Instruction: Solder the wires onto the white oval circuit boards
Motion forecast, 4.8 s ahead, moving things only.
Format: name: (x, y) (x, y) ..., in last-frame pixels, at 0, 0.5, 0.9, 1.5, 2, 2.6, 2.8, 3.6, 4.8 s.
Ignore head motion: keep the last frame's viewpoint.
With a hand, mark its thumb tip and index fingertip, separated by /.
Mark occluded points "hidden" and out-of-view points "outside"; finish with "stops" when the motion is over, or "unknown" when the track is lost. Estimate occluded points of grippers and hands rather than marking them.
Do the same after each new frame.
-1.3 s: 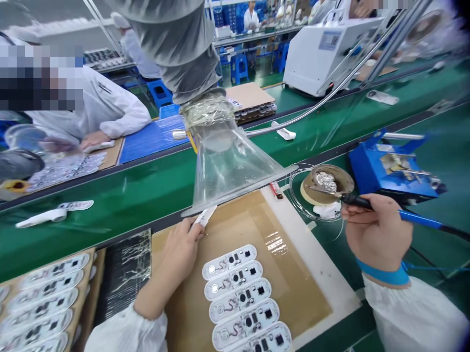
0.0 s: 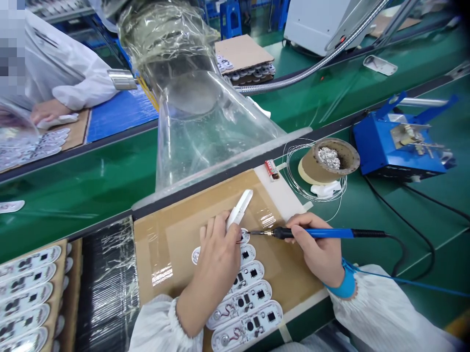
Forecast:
blue soldering iron: (312, 233) (311, 233) (311, 233) (311, 232) (313, 231) (317, 230) (316, 230) (302, 233) (297, 234)
white plastic housing: (239, 210) (239, 210) (240, 210) (240, 210) (240, 210) (227, 215) (228, 215) stops
white oval circuit board: (221, 246) (221, 246) (221, 246) (221, 246) (221, 246) (211, 247) (212, 247) stops
left hand: (230, 234)/(238, 236) (229, 234)/(239, 236) (229, 234)/(238, 235) (230, 236)/(239, 237) (230, 235)/(238, 237) (215, 245)/(220, 238) (211, 240)/(218, 241) (223, 235)/(225, 246) (223, 234)/(226, 244)
right hand: (291, 225)/(288, 231) (289, 225)/(287, 232) (290, 225)/(287, 231) (289, 224)/(286, 231) (292, 223)/(289, 230) (294, 220)/(291, 228) (293, 220)/(290, 228) (280, 226)/(278, 234) (277, 226)/(275, 235)

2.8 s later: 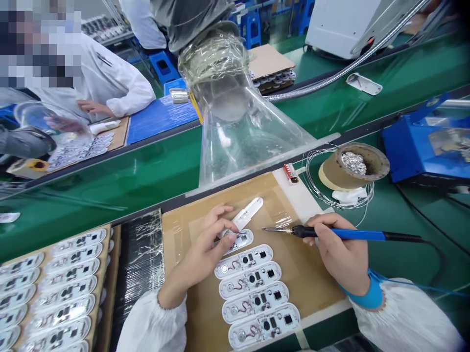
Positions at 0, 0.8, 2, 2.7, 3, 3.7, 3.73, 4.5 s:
blue soldering iron: (338, 234) (322, 236) (317, 236) (315, 236) (315, 236) (317, 236) (318, 236) (324, 236)
left hand: (230, 234)/(237, 236) (241, 232)/(243, 243) stops
right hand: (313, 222)/(309, 230) (298, 227)/(296, 235) (295, 227)/(293, 235) (293, 227)/(292, 235) (292, 227)/(291, 236) (296, 226)/(294, 235) (296, 226)/(294, 235) (301, 227)/(298, 234)

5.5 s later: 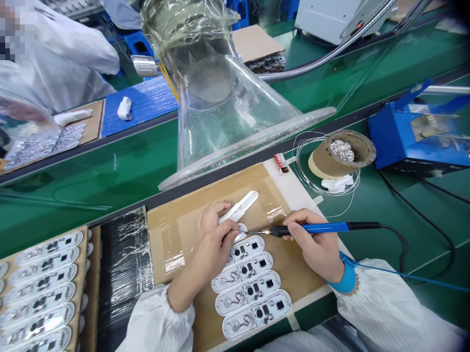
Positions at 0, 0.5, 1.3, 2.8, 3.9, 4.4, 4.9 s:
blue soldering iron: (308, 229) (309, 229) (311, 227) (325, 226) hidden hidden (312, 224)
white plastic housing: (239, 207) (240, 207) (240, 208) (241, 209) (21, 188) stops
white oval circuit board: (225, 238) (225, 237) (225, 239) (224, 242) (37, 184) stops
white plastic housing: hidden hidden hidden hidden (169, 136) (172, 148) (177, 165)
left hand: (233, 227)/(237, 235) (233, 227)/(237, 236) (234, 228)/(237, 237) (233, 229)/(236, 238) (173, 142)/(163, 138) (173, 129)/(166, 124) (169, 174)/(175, 177)
right hand: (287, 222)/(286, 231) (288, 222)/(286, 232) (288, 220)/(286, 229) (302, 215)/(297, 221) unknown

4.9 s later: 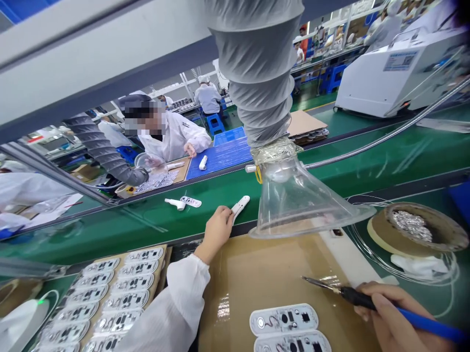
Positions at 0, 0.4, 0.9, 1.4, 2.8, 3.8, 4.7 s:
blue soldering iron: (389, 311) (394, 311) (401, 313) (453, 334) outside (434, 351) outside
white plastic housing: (239, 206) (238, 206) (234, 210) (262, 247) (307, 278) (306, 278) (303, 277)
left hand: (230, 213)/(233, 215) (234, 217)/(237, 218) (228, 221)/(231, 224) (253, 263)/(254, 267) (296, 304)/(308, 315) (296, 304)/(307, 315) (296, 303)/(303, 314)
right hand: (364, 292)/(364, 297) (368, 290)/(364, 296) (369, 291)/(366, 297) (409, 300)/(402, 308) (390, 323)/(386, 332) (388, 320)/(383, 329) (397, 321)/(392, 331)

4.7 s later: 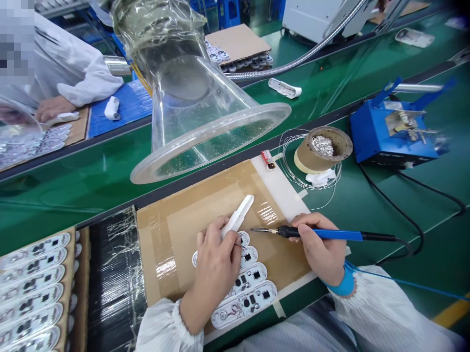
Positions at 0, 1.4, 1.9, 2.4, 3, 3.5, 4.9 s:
right hand: (297, 223)/(294, 230) (297, 226)/(294, 233) (289, 227)/(287, 236) (291, 228)/(287, 235) (296, 226)/(293, 233) (291, 230)/(289, 238) (293, 231)/(291, 240)

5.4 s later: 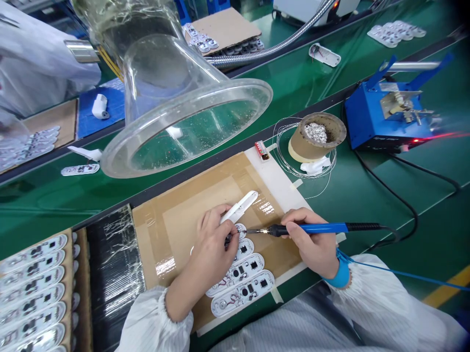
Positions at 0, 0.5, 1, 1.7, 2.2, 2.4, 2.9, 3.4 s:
blue soldering iron: (307, 229) (313, 228) (314, 228) (310, 232) (318, 228) (321, 222) (321, 220) (308, 221)
white plastic housing: (239, 207) (240, 207) (239, 208) (244, 208) (244, 208) (244, 207) (230, 203) (114, 176)
white oval circuit board: (219, 242) (219, 242) (219, 241) (219, 242) (219, 242) (220, 243) (216, 240) (114, 153)
left hand: (232, 230)/(236, 240) (233, 230)/(235, 240) (234, 232)/(238, 240) (236, 225)/(238, 236) (236, 225)/(237, 238) (234, 227)/(237, 238) (216, 223)/(224, 221) (148, 197)/(148, 200)
right hand: (285, 221)/(284, 231) (290, 219)/(287, 227) (291, 220)/(288, 227) (287, 223)/(285, 233) (296, 218)/(292, 225) (297, 212)/(295, 219) (299, 209)/(296, 218) (292, 217)/(293, 217)

